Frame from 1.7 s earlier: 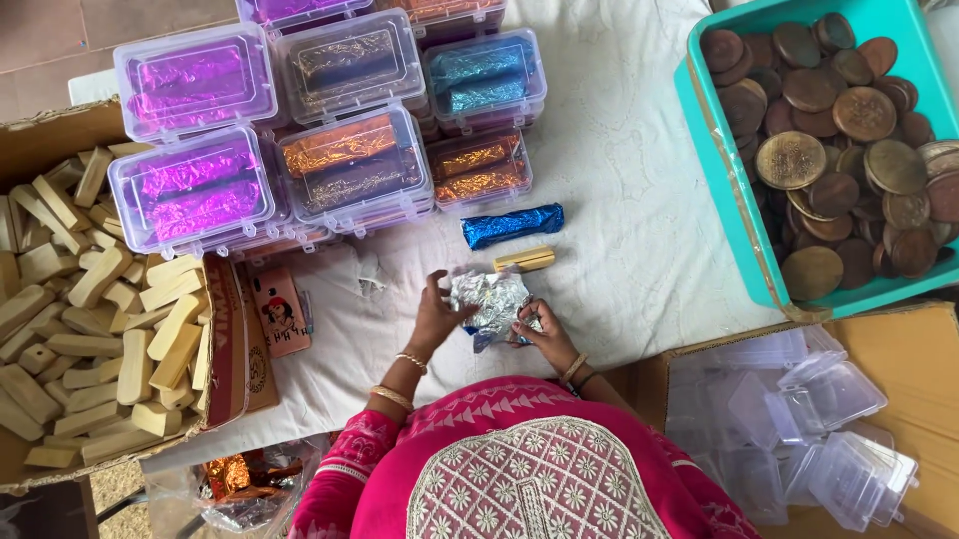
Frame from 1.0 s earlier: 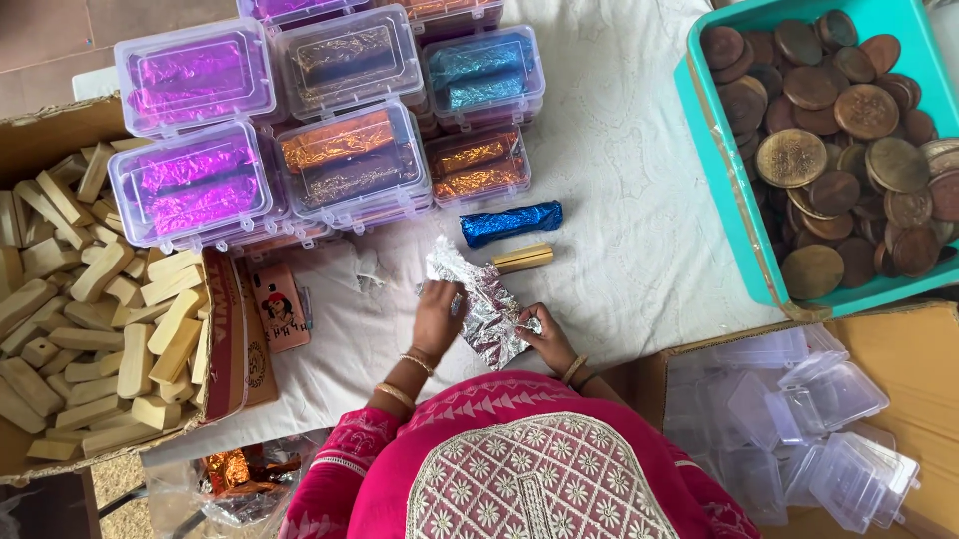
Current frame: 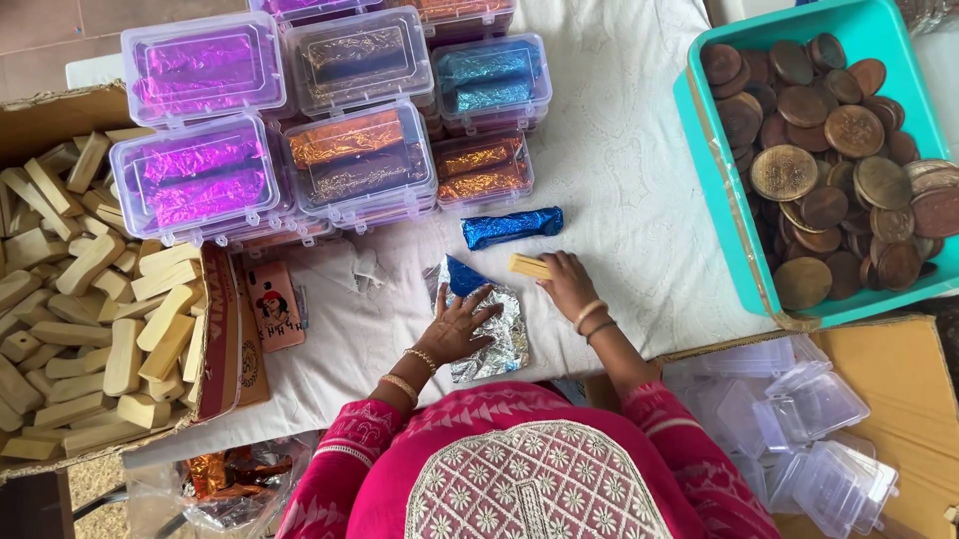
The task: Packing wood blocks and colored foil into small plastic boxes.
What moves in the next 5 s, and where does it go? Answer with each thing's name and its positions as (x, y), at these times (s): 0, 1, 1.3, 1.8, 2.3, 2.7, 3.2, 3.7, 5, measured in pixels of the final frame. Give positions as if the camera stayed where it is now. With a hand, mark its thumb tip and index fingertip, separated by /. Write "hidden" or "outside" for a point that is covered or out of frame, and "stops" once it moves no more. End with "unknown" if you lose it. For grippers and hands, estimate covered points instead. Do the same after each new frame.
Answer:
small bunch of pale wood blocks: (530, 268) (505, 275) (491, 292) (501, 291) (500, 293) (500, 295) (496, 297) hidden hidden
left hand: (493, 340)/(500, 306) (497, 350)/(515, 332) (485, 350)/(493, 334) (480, 308)/(482, 282) (479, 308)/(481, 285) (477, 307)/(482, 286) (476, 309)/(478, 288) (476, 311)/(472, 294) (450, 324)/(456, 314)
right hand: (538, 281)/(540, 257) (507, 291)/(511, 265) (503, 302)/(496, 276) (513, 306)/(507, 273) (511, 307)/(516, 284) (513, 262)/(532, 249) (519, 289)/(513, 284) (528, 302)/(517, 301) (527, 300)/(519, 299)

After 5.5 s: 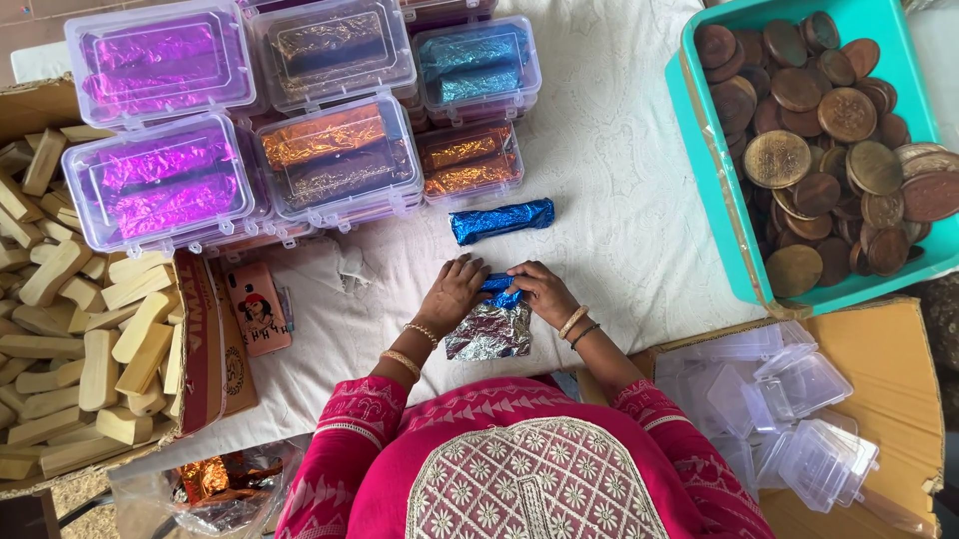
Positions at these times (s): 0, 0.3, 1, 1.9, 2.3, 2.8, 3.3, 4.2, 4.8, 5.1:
left hand: (492, 297)/(487, 267) (491, 298)/(489, 267) (484, 300)/(486, 270) (479, 315)/(495, 279) (479, 312)/(495, 278) (470, 299)/(489, 272) (462, 298)/(496, 277) (475, 286)/(479, 258) (467, 288)/(484, 259) (450, 291)/(490, 278)
right hand: (521, 291)/(511, 290) (526, 294)/(520, 298) (502, 301)/(495, 278) (518, 299)/(502, 280) (527, 296)/(513, 276) (503, 302)/(497, 276) (509, 298)/(497, 281) (501, 282)/(498, 264) (505, 288)/(498, 261) (511, 295)/(499, 271)

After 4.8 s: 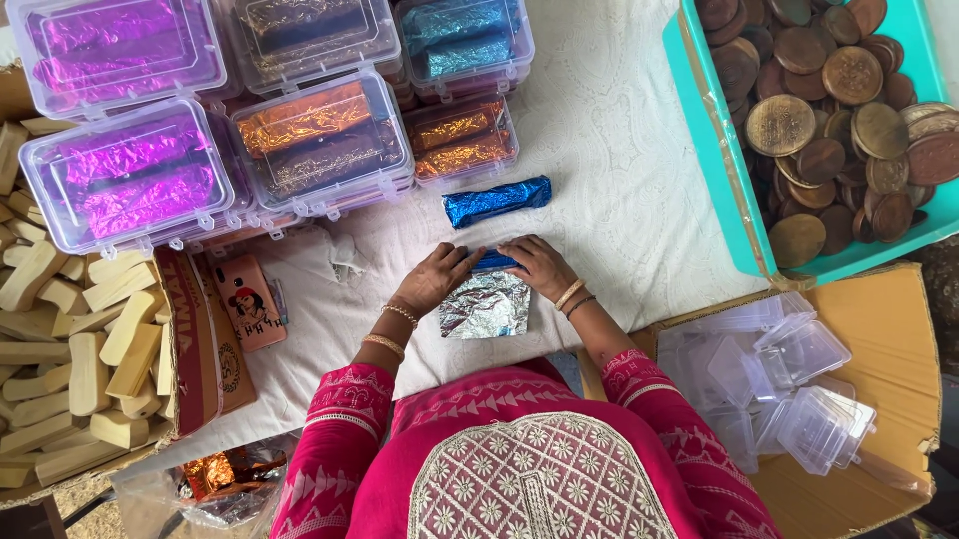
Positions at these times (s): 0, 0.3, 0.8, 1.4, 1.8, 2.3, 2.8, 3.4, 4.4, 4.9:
blue and silver foil sheet: (485, 292) (484, 292) (484, 291) (486, 289) (485, 279) (477, 279) (479, 273) (480, 268) (497, 276) (494, 281)
left hand: (467, 276)/(483, 245) (449, 279)/(490, 265) (453, 285)/(490, 270) (465, 291)/(491, 269) (470, 294)/(487, 267) (479, 314)/(479, 269) (469, 282)/(467, 264) (451, 259)/(442, 249) (486, 291)/(486, 262) (484, 297)/(477, 266)
right hand: (505, 274)/(498, 247) (512, 281)/(499, 257) (525, 277)/(502, 262) (502, 338)/(492, 313) (502, 290)/(505, 284) (497, 264)/(502, 259) (494, 266)/(501, 261) (490, 264)/(498, 246) (509, 254)/(510, 244) (495, 298)/(497, 269)

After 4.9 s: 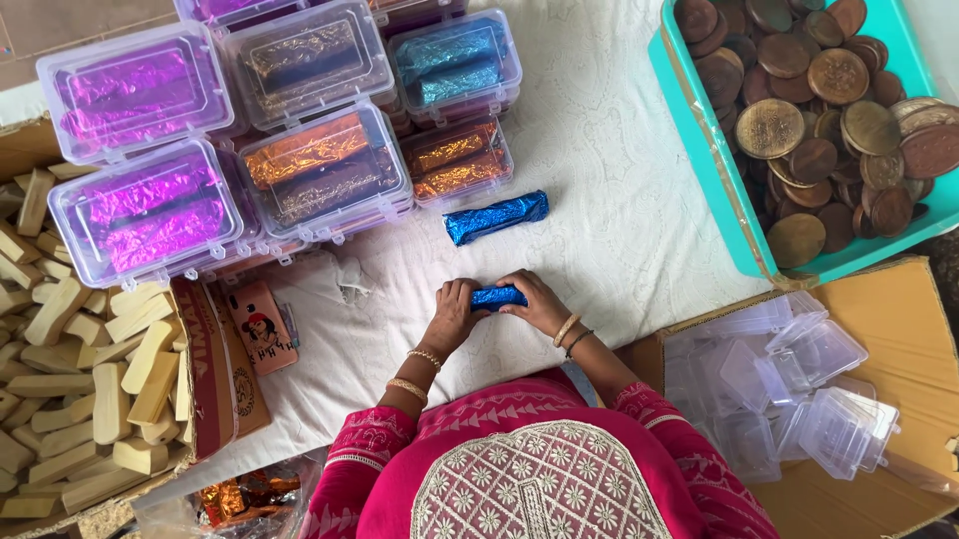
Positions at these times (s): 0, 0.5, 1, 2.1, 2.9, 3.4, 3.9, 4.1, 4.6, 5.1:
blue and silver foil sheet: (496, 298) (488, 292) (501, 242) (494, 227) stops
empty clear plastic box: (847, 431) (847, 431) (847, 431) (847, 431) (847, 431) (847, 431) (852, 402) (853, 395) (875, 362) (706, 297)
left hand: (488, 314)/(478, 284) (486, 307)/(475, 276) (510, 257)/(480, 244) (504, 326)/(499, 298) (496, 329)/(494, 307) unknown
right hand: (498, 314)/(498, 286) (506, 304)/(507, 277) (526, 243)/(545, 223) (587, 320)/(597, 295) (723, 377)/(728, 371) (820, 409)/(862, 421) (820, 397)/(875, 400) (812, 384)/(837, 385) (816, 360)/(829, 365) (655, 330)/(666, 329)

